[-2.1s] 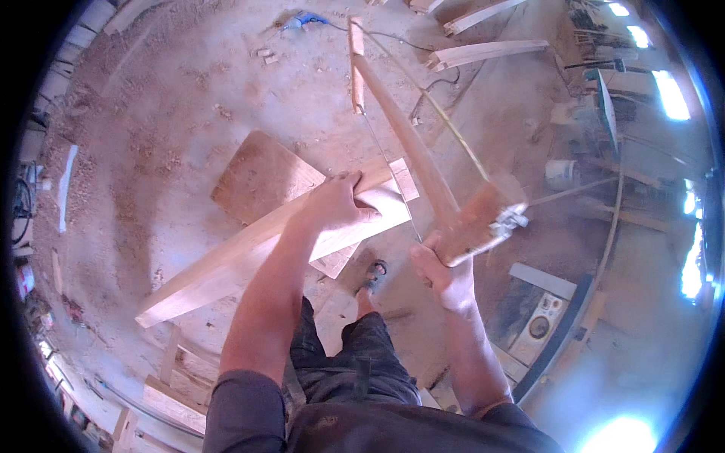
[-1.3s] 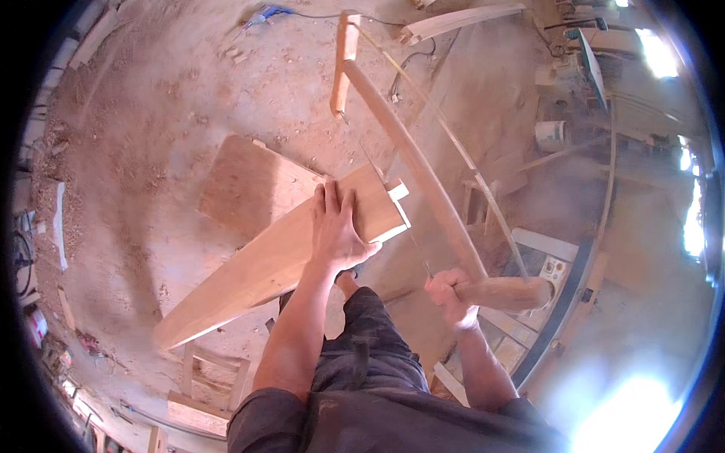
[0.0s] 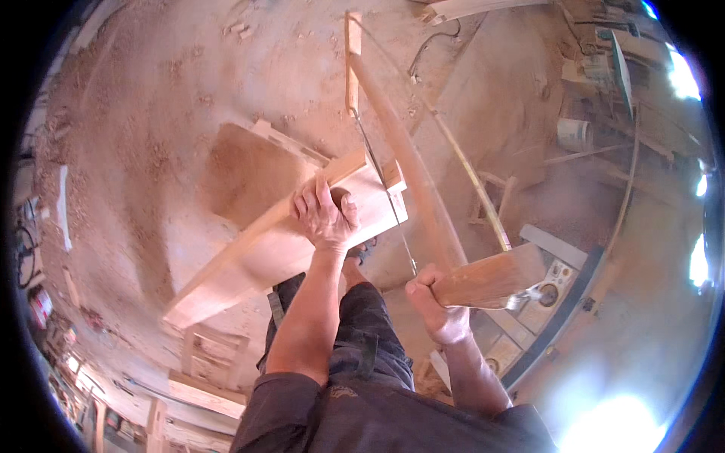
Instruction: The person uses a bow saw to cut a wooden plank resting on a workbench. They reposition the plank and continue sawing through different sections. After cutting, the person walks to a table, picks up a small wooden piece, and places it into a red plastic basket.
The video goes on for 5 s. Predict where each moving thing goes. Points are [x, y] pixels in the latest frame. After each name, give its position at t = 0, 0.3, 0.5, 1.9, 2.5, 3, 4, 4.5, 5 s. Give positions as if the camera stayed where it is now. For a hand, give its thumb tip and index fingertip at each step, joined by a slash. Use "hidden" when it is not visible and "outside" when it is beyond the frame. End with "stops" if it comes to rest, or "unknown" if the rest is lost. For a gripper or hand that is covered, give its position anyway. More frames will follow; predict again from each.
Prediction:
wooden bow saw: [415, 164] [430, 174] [397, 128] [421, 161] [410, 162] [390, 151] [414, 136] [359, 105] [353, 104]
long wooden plank with tenon: [278, 247] [276, 242] [269, 248] [282, 247] [293, 255] [286, 252] [256, 233] [278, 207] [220, 238]
left hand: [351, 194]/[320, 174] [355, 191]/[328, 170] [352, 193]/[325, 173] [351, 196]/[325, 177] [341, 188]/[316, 170] [354, 232]/[328, 190] [328, 244]/[328, 184] [285, 215]/[294, 148] [319, 170]/[294, 153]
right hand: [415, 291]/[423, 301] [431, 308]/[439, 315] [410, 243]/[417, 251] [430, 283]/[436, 287] [419, 258]/[422, 263] [411, 261]/[414, 260] [418, 289]/[427, 293] [382, 252]/[390, 256] [376, 265]/[380, 270]

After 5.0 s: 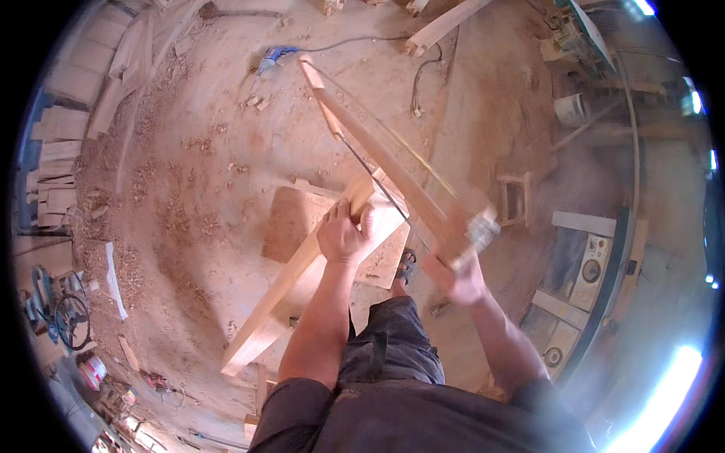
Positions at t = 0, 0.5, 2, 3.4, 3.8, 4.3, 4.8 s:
wooden bow saw: [385, 159] [388, 170] [416, 178] [453, 204] [412, 191] [408, 211] [404, 203]
long wooden plank with tenon: [300, 275] [300, 280] [303, 271] [300, 276] [305, 271] [247, 339] [247, 339]
left hand: [369, 209]/[345, 200] [362, 207]/[344, 209] [378, 212]/[353, 209] [376, 217]/[354, 195] [376, 226]/[385, 177] [390, 246]/[382, 224] [383, 391]/[371, 394]
right hand: [426, 263]/[430, 266] [431, 269]/[439, 273] [433, 266]/[440, 272] [460, 252]/[466, 260] [422, 216]/[424, 212] [415, 205]/[413, 200] [407, 245]/[403, 238]

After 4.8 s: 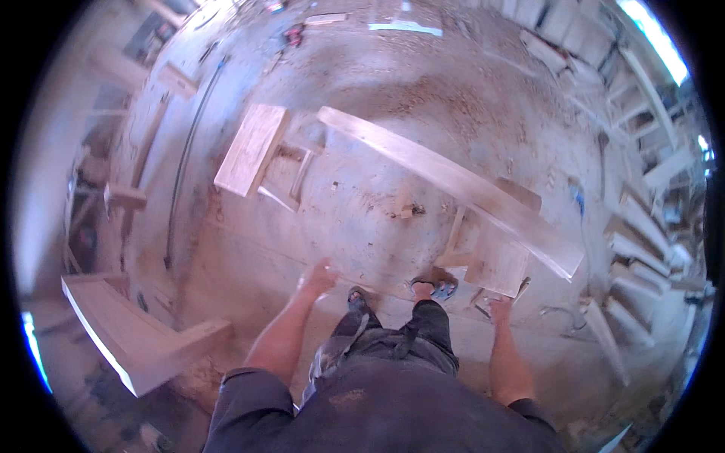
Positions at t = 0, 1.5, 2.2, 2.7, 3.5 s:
left hand: [326, 280]/[317, 266] [227, 345]/[231, 348] [154, 233]/[156, 233] [147, 255]/[147, 256] [129, 122]/[130, 124]
right hand: [480, 301]/[482, 298] [286, 189]/[292, 188] [228, 192]/[233, 190] [186, 125]/[188, 127] [177, 110]/[183, 109]

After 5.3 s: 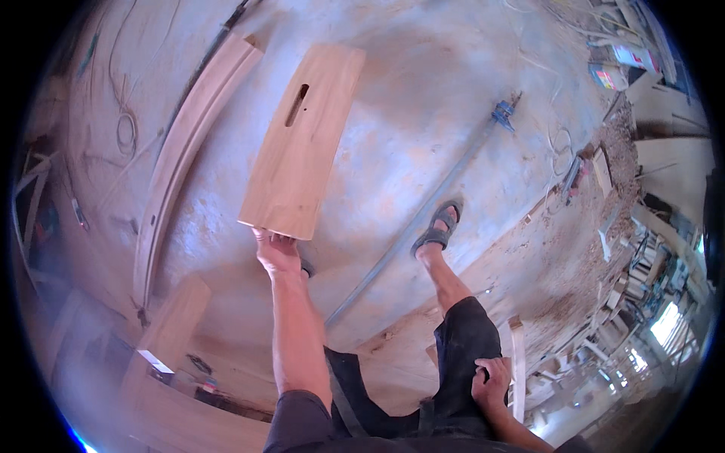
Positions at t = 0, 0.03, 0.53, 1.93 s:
short wooden post with mortise slots: [302, 142] [299, 144] [305, 147] [281, 155]
left hand: [255, 227]/[263, 216] [251, 228]/[262, 216] [256, 234]/[271, 219] [299, 388]/[291, 379]

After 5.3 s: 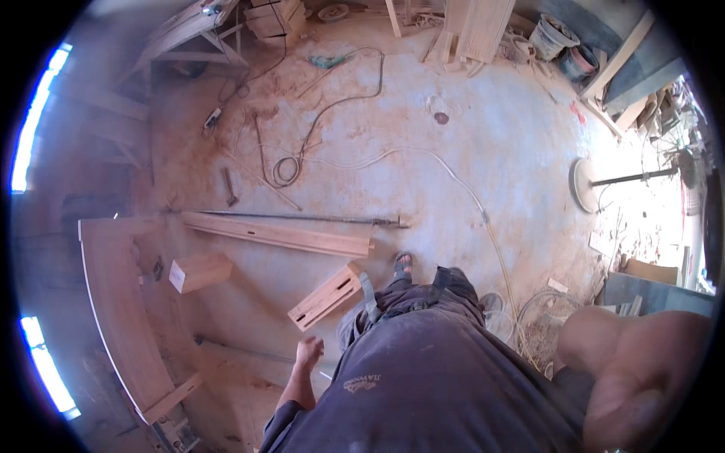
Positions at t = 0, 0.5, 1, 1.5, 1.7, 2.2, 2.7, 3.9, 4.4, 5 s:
left hand: [325, 339]/[325, 340] [332, 242]/[325, 246] [347, 194]/[343, 207] [245, 125]/[245, 129] [221, 82]/[219, 87] [225, 22]/[224, 26] outside outside outside outside

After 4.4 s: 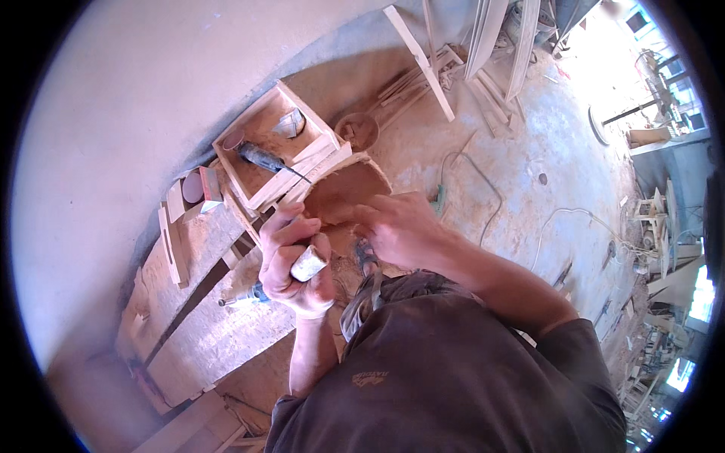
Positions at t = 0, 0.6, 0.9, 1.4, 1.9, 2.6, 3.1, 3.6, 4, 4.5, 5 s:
cut-open white plastic jug: [340, 210] [431, 218] [520, 233] [573, 269] [525, 284] [490, 320] [485, 315] [479, 324] [450, 339] [443, 377] [505, 370]
small wooden-handled brush: [349, 214] [436, 207] hidden hidden hidden hidden hidden hidden hidden hidden hidden
left hand: [322, 238]/[317, 249] [429, 243]/[415, 248] [539, 257]/[539, 255] [588, 302]/[591, 292] [561, 297]/[564, 289] [525, 320]/[521, 318] [515, 315]/[513, 314] [517, 324]/[512, 323] [486, 343]/[473, 347] [460, 369]/[453, 378] [513, 352]/[510, 364]
right hand: [365, 230]/[362, 219] [447, 224]/[455, 217] [517, 244]/[521, 233] [576, 282]/[577, 278] [535, 264]/[534, 254] [511, 306]/[506, 296] [515, 283]/[512, 282] [506, 308]/[501, 297] [478, 305]/[473, 297] [444, 314]/[435, 315] [483, 321]/[471, 327]

